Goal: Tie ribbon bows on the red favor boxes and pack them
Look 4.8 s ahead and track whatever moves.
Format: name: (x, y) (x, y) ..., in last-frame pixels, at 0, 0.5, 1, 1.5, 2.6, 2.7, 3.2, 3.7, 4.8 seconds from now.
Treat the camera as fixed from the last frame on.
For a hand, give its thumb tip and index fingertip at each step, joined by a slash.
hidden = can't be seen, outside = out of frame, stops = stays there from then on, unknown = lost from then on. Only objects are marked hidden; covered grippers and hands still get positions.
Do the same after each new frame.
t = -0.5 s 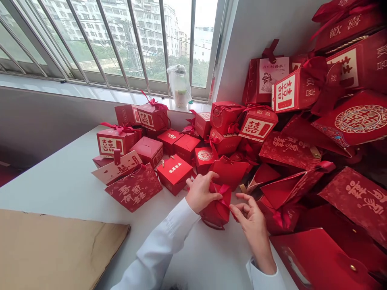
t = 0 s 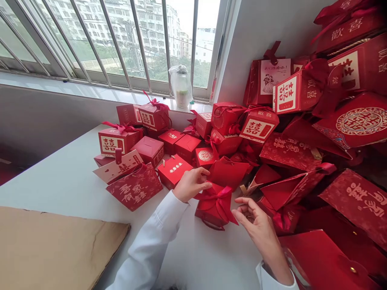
red favor box with ribbon bow and dark red cord handle: (215, 207) (214, 208) (215, 207) (215, 207) (221, 211) (221, 211) (217, 211) (215, 214) (213, 217)
left hand: (215, 185)/(212, 177) (212, 183)/(205, 181) (190, 202)/(200, 207) (178, 210)/(185, 210) (209, 227)/(227, 187) (208, 224)/(230, 186) (218, 229)/(224, 174) (199, 195)/(200, 200) (205, 246)/(203, 196)
right hand: (233, 209)/(236, 203) (225, 188)/(229, 183) (227, 188)/(230, 183) (229, 186)/(231, 183) (243, 201)/(243, 195) (242, 203)/(243, 196) (239, 214)/(239, 204) (223, 248)/(230, 219) (221, 238)/(226, 198)

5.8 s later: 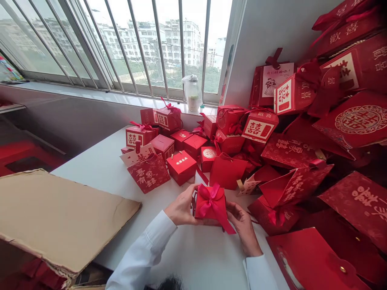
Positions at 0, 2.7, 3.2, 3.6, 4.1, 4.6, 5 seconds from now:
red favor box with ribbon bow and gold rope handle: (182, 168) (182, 168) (182, 168) (182, 168) (183, 167) (194, 179) (210, 203)

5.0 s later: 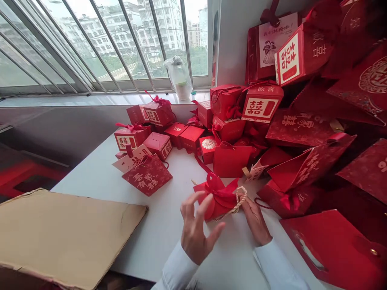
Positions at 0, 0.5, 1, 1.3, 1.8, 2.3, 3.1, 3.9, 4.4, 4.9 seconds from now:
red favor box with ribbon bow and gold rope handle: (216, 199) (217, 194) (212, 193) (213, 193) (214, 192) (217, 191) (213, 192) (216, 192) stops
left hand: (220, 223)/(213, 198) (217, 215)/(199, 174) (195, 194)/(201, 177) (208, 200)/(207, 179) (212, 178)/(215, 177) (219, 187)/(219, 187) (184, 162)/(190, 173) (213, 184)/(211, 184) (210, 183)/(204, 191) (211, 176)/(207, 184)
right hand: (241, 196)/(230, 196) (241, 206)/(233, 196) (250, 226)/(240, 216) (227, 208)/(225, 197) (237, 180)/(234, 176) (240, 168)/(240, 172) (234, 188)/(226, 181) (231, 185)/(231, 172) (228, 189)/(229, 177) (230, 190)/(231, 180)

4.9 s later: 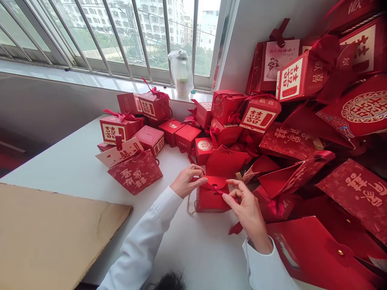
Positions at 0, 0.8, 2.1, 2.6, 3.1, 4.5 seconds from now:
red favor box with ribbon bow and gold rope handle: (213, 194) (213, 199) (212, 199) (214, 198) (219, 201) (221, 203)
left hand: (208, 178)/(202, 186) (206, 189)/(194, 199) (210, 196)/(199, 199) (210, 196)/(200, 199) (218, 207)/(205, 209) (229, 197)/(228, 193)
right hand: (225, 193)/(226, 184) (229, 187)/(230, 180) (230, 191)/(227, 181) (231, 188)/(231, 177) (231, 186)/(233, 177) (233, 193)/(233, 185)

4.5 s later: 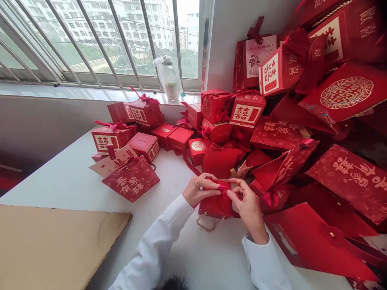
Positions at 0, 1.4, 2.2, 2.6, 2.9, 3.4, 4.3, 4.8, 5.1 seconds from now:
left hand: (223, 194)/(223, 191) (219, 191)/(218, 188) (220, 196)/(216, 183) (222, 198)/(221, 176) (223, 198)/(220, 181) (216, 187)/(218, 187) (215, 185)/(220, 181) (213, 187)/(215, 170) (208, 182)/(212, 169)
right hand: (228, 190)/(228, 182) (239, 185)/(238, 178) (234, 179)/(233, 183) (225, 175)/(223, 178) (222, 174)/(221, 179) (224, 199)/(217, 202) (222, 192)/(222, 196) (221, 187)/(221, 184) (218, 186)/(217, 182)

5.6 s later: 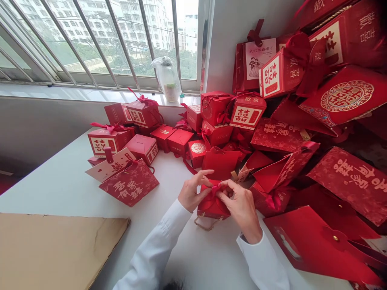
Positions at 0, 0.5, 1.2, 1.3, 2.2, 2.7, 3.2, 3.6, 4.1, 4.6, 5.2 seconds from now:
left hand: (212, 188)/(214, 172) (214, 190)/(212, 171) (209, 188)/(208, 168) (209, 188)/(208, 167) (204, 185)/(198, 165) (210, 186)/(211, 177) (218, 193)/(216, 197) (224, 193)/(222, 193) (221, 190)/(217, 190) stops
right hand: (218, 189)/(217, 189) (218, 189)/(218, 188) (224, 196)/(223, 193) (226, 197)/(225, 193) (226, 188)/(229, 179) (228, 190)/(233, 180) (232, 185)/(237, 174) (230, 185)/(234, 173) (232, 201)/(229, 198) (251, 208)/(243, 220) (227, 196)/(225, 193)

